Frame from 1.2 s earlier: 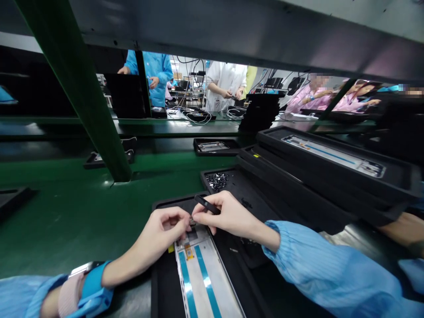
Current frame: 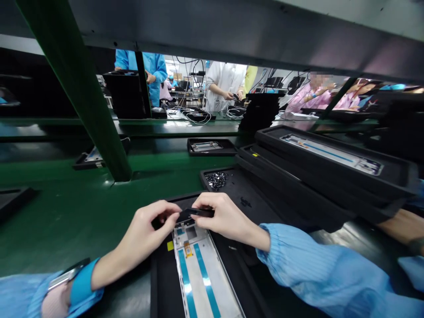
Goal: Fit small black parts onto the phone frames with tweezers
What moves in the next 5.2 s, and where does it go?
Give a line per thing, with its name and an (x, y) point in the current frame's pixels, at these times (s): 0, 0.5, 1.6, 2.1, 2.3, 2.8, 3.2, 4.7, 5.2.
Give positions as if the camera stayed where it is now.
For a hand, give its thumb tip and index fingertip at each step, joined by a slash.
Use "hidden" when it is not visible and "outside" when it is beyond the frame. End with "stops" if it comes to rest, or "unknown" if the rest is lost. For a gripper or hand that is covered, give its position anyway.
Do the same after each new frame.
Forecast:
black tweezers: (199, 213) (188, 220) (190, 213) (188, 209) (190, 207) (199, 196) (195, 199) hidden hidden
black tray with phone frame: (202, 267) (202, 267) (202, 267) (202, 267) (202, 267) (202, 267) (202, 267) (202, 267) (164, 199)
black tray with phone frame: (210, 147) (210, 147) (210, 147) (210, 147) (210, 147) (210, 147) (210, 147) (179, 148) (170, 133)
left hand: (177, 219)/(180, 216) (171, 232)/(176, 229) (172, 233)/(184, 224) (171, 233)/(182, 231) (170, 232)/(180, 233) stops
right hand: (195, 217)/(192, 217) (191, 225)/(184, 224) (187, 220)/(186, 223) (189, 221)/(186, 225) (186, 217)/(186, 221) (182, 205)/(186, 206) (182, 210)/(185, 213) (185, 153)/(187, 150) (190, 145)/(188, 140)

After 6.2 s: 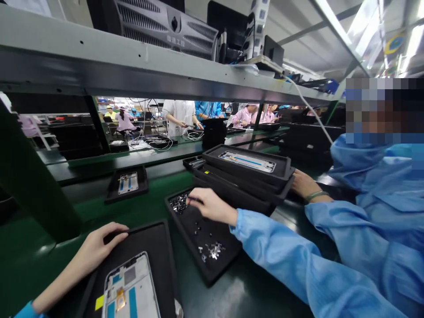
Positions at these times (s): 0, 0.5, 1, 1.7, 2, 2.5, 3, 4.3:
black tweezers: hidden hidden hidden hidden hidden (183, 199) (156, 244) (150, 266)
black tray with phone frame: (131, 287) (165, 287) (165, 296) (165, 298) (165, 298) (165, 300) (165, 300) outside
small black part: hidden hidden hidden hidden hidden (175, 212) (141, 263) hidden
left hand: (129, 234)/(130, 232) (134, 236)/(133, 235) (135, 236)/(137, 235) (135, 235)/(138, 234) (135, 235)/(138, 234) (134, 234)/(136, 231) (138, 263)/(141, 271) (127, 249)/(137, 239)
right hand: (192, 208)/(185, 211) (191, 200)/(189, 204) (190, 205)/(191, 207) (190, 202)/(194, 207) (191, 202)/(195, 207) (177, 207)/(179, 212) (143, 257)/(144, 264) (144, 272)/(147, 278)

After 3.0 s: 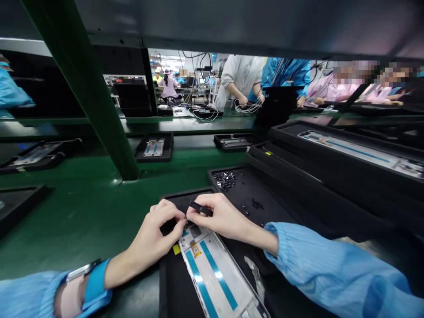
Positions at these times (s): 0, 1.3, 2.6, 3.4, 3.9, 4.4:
black tweezers: (201, 208) (194, 225) (189, 236) (190, 213) (208, 203) (196, 205)
black tray with phone frame: (213, 265) (206, 279) (202, 274) stops
left hand: (184, 218)/(185, 225) (172, 202)/(180, 196) (174, 233)/(180, 235) (182, 242)/(178, 249) (180, 240)/(177, 251) (169, 220)/(177, 239)
right hand: (189, 215)/(189, 221) (188, 228)/(190, 233) (188, 239)/(186, 234) (191, 231)/(188, 232) (203, 183)/(198, 210) (183, 217)/(188, 218)

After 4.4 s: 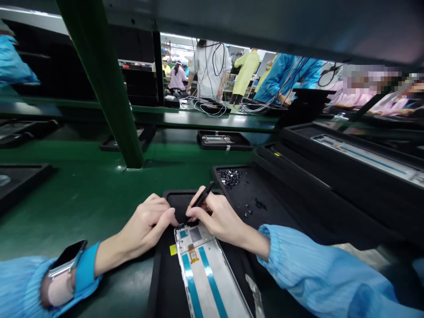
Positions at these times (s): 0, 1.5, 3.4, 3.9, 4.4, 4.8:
black tweezers: (201, 198) (196, 146) (195, 132) (196, 167) (197, 200) (197, 226)
black tray with phone frame: (205, 267) (205, 267) (191, 174) (207, 127) (198, 132) (198, 132)
taped black tray with phone frame: (222, 140) (222, 140) (219, 131) (196, 147) (187, 252) (203, 263)
right hand: (187, 209)/(191, 210) (198, 152)/(200, 152) (200, 138)/(202, 133) (210, 166)/(205, 158) unknown

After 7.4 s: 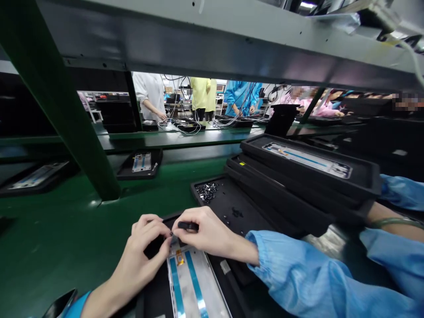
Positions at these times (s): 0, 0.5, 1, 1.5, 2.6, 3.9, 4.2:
black tweezers: (188, 226) (187, 235) (182, 224) (184, 227) (182, 216) (188, 207) (186, 208)
left hand: (169, 239)/(170, 243) (172, 243)/(174, 246) (165, 229)/(168, 228) (168, 233)/(171, 236) (169, 234)/(175, 236) (162, 234)/(171, 240) (161, 234)/(171, 241)
right hand: (179, 231)/(175, 236) (181, 238)/(175, 237) (181, 230)/(178, 230) (181, 235)/(178, 232) (182, 228)/(179, 233) (174, 216)/(178, 216) (174, 218)/(180, 217)

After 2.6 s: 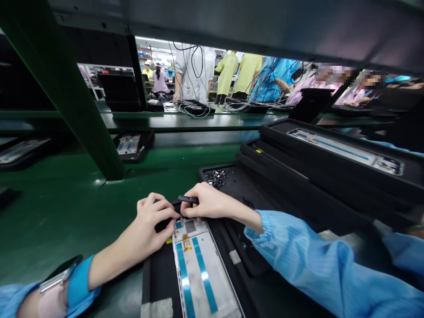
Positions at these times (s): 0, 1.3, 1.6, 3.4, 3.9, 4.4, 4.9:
black tweezers: (189, 200) (197, 191) (194, 193) (238, 152) (299, 209) (249, 184) (247, 202)
taped black tray with phone frame: (197, 265) (197, 265) (197, 265) (197, 265) (186, 216) (176, 176) (169, 142)
right hand: (188, 212)/(184, 216) (181, 200)/(185, 200) (181, 202)/(187, 202) (214, 163)/(224, 183) (290, 212)/(296, 230) (240, 186)/(245, 191) (242, 209)/(238, 208)

